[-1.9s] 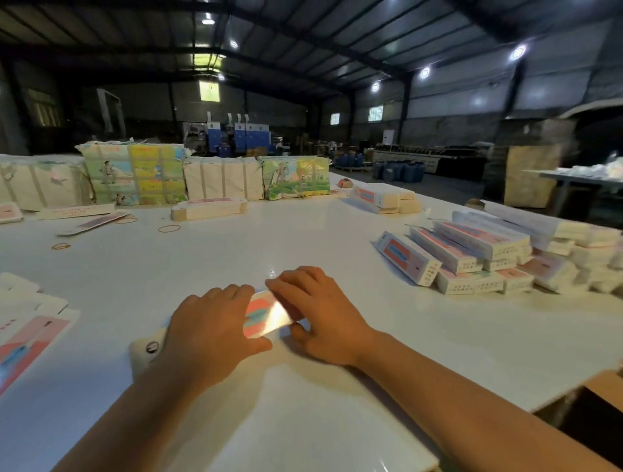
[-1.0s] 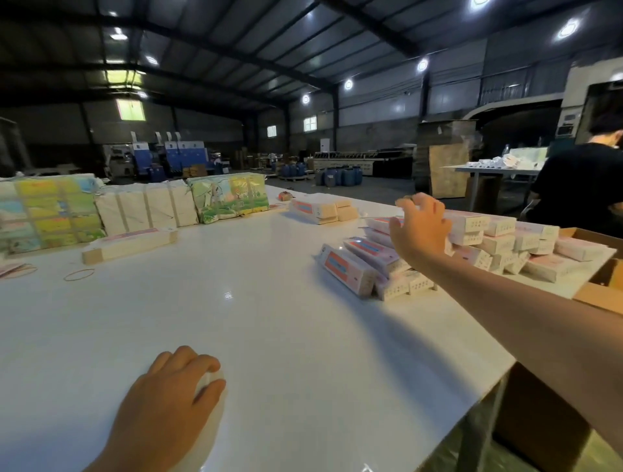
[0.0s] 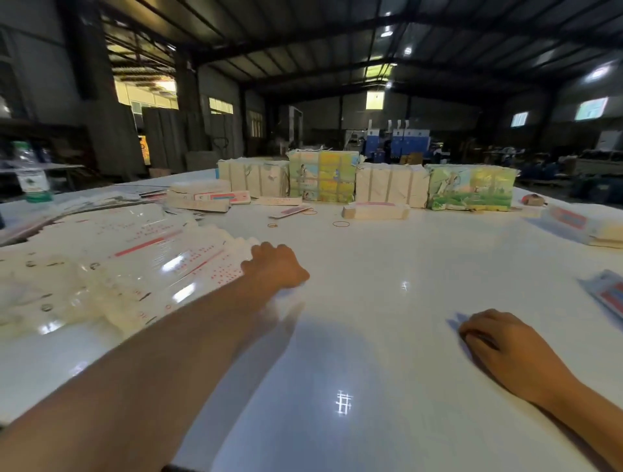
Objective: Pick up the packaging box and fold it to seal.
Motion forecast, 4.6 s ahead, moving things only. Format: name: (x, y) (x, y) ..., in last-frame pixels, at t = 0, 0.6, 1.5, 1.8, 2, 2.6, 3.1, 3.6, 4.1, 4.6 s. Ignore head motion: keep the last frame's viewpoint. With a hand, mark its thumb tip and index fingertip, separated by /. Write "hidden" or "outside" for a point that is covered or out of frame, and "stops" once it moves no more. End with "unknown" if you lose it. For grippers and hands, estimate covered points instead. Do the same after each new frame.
pink and white toothbrush box: (222, 272) (238, 301) (417, 335) (430, 341) (442, 327) (439, 309) (439, 317) (444, 315) (439, 317) (439, 318)
left hand: (302, 276)/(280, 257) (259, 300)/(227, 277) (405, 293)/(403, 311) (434, 301)/(423, 314) (479, 358)/(442, 295) (474, 329)/(433, 299) (477, 336)/(440, 299) (487, 335)/(443, 299) (478, 329)/(439, 300) (475, 333)/(439, 294)
right hand: (473, 340)/(463, 352) (473, 340)/(474, 356) (504, 309)/(482, 312) (496, 330)/(482, 330) (510, 325)/(494, 321) (504, 302)/(493, 295) (505, 306)/(487, 306) (506, 304)/(515, 290) (492, 303)/(482, 306) (503, 308)/(490, 301)

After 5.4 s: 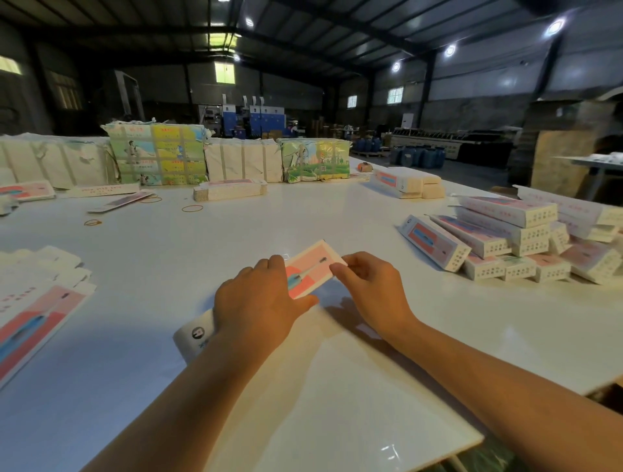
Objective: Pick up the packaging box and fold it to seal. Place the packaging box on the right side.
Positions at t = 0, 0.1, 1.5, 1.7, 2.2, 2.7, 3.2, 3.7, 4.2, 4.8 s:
pink and white toothbrush box: (277, 290) (278, 291) (454, 183) (478, 219) stops
pink and white toothbrush box: (27, 329) (27, 329) (27, 329) (27, 329) (27, 329) (27, 329) (27, 329) outside (287, 309) (286, 314)
left hand: (314, 285)/(279, 262) (314, 286)/(280, 267) (320, 308)/(323, 299) (320, 300)/(325, 294) (311, 306)/(314, 292) (268, 272)/(261, 269) (69, 344)/outside (34, 320)/outside (282, 263)/(286, 279) (277, 267)/(274, 282)
right hand: (335, 261)/(334, 261) (335, 261)/(337, 265) (462, 209)/(471, 195) (491, 236)/(494, 219) (332, 269)/(328, 273) (325, 289)/(328, 302) (331, 292)/(336, 306) (330, 290)/(344, 309) (330, 298)/(326, 289) (340, 286)/(326, 293)

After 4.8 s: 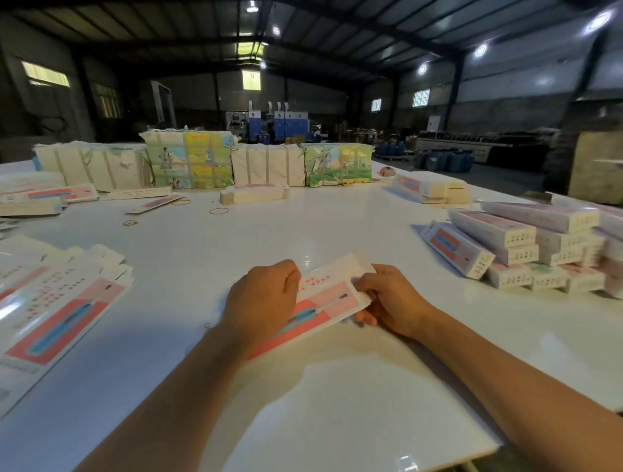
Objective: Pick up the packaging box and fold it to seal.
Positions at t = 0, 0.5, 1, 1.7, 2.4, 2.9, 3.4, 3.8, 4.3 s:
pink and white toothbrush box: (300, 311) (299, 299) (282, 280) (293, 292) (301, 287) (303, 294) (299, 292) (302, 294) (301, 296)
left hand: (294, 267)/(291, 282) (335, 317)/(304, 264) (319, 287)/(283, 269) (332, 300)/(297, 271) (339, 289)/(301, 267) (347, 292)/(313, 270) (340, 293)/(306, 263) (341, 295)/(312, 260) (346, 294)/(315, 261)
right hand: (355, 288)/(341, 295) (356, 284)/(343, 289) (369, 259)/(361, 264) (350, 271)/(354, 238) (351, 263)/(377, 241) (345, 267)/(340, 269) (356, 266)/(332, 270) (361, 264)/(346, 281) (357, 262)/(347, 271)

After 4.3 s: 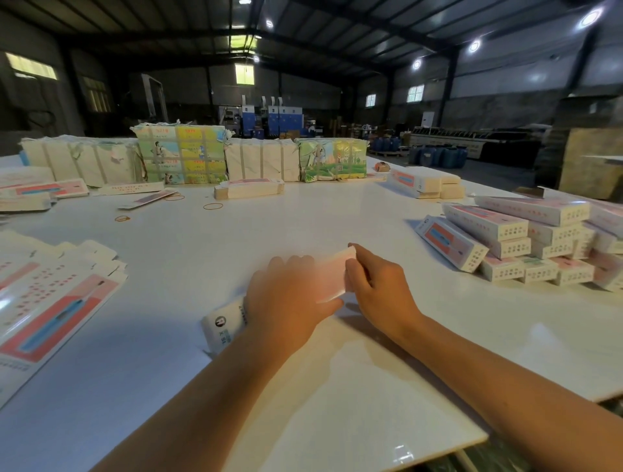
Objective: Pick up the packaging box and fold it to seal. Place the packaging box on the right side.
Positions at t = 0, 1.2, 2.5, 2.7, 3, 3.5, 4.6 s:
pink and white toothbrush box: (297, 290) (420, 176) (439, 221) stops
pink and white toothbrush box: (49, 320) (49, 320) (49, 320) (49, 320) (49, 320) (46, 306) (296, 303)
left hand: (341, 288)/(310, 255) (356, 292)/(328, 280) (326, 300)/(322, 292) (218, 267)/(210, 256) (87, 319)/(8, 295) (47, 273)/(18, 264) (312, 273)/(292, 267)
right hand: (353, 255)/(343, 265) (390, 221)/(402, 204) (334, 292)/(332, 300) (340, 295)/(334, 304) (339, 298)/(337, 308) (342, 290)/(342, 301) (354, 281)/(338, 284)

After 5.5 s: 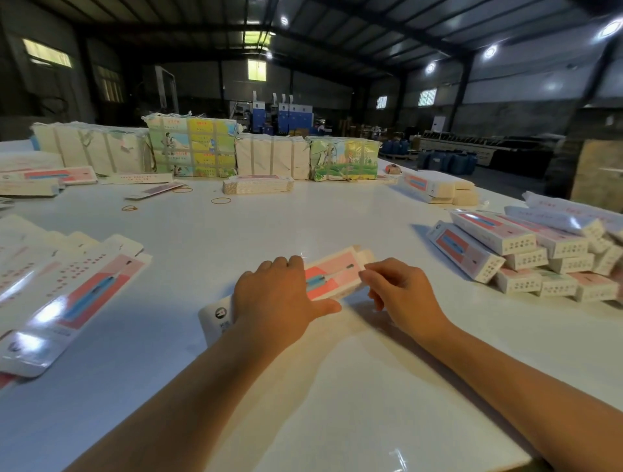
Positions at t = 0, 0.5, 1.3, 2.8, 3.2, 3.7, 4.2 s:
pink and white toothbrush box: (300, 287) (303, 292) (313, 294) (304, 286) (299, 295) (552, 169) (586, 227)
left hand: (340, 298)/(297, 267) (344, 301)/(303, 268) (358, 301)/(315, 278) (345, 287)/(303, 265) (348, 301)/(316, 260) (347, 299)/(342, 285) (339, 302)/(337, 292)
right hand: (365, 271)/(358, 278) (371, 275)/(355, 276) (371, 264)/(360, 274) (372, 261)/(365, 281) (346, 310)/(332, 256) (566, 203)/(572, 185) (536, 199)/(540, 175)

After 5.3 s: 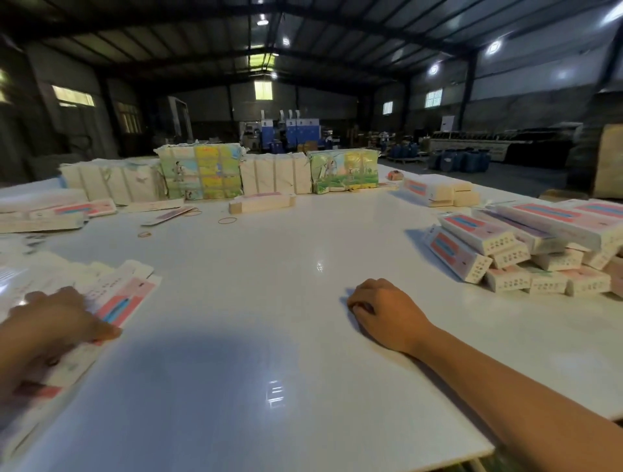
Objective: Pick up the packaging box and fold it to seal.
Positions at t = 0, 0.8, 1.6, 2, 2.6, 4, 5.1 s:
pink and white toothbrush box: (102, 313) (306, 304) (308, 291) (297, 288) (303, 299) (316, 303) (319, 311)
left hand: (113, 340)/(71, 335) (303, 282)/(297, 304) (343, 305)/(316, 269) (337, 297)/(308, 279) (339, 309)/(312, 287) (351, 312)/(321, 291) (357, 317)/(332, 283)
right hand: (356, 301)/(354, 309) (366, 292)/(356, 292) (377, 264)/(360, 279) (365, 272)/(358, 270) (365, 277)/(370, 253) (373, 266)/(357, 275) (379, 274)/(363, 268)

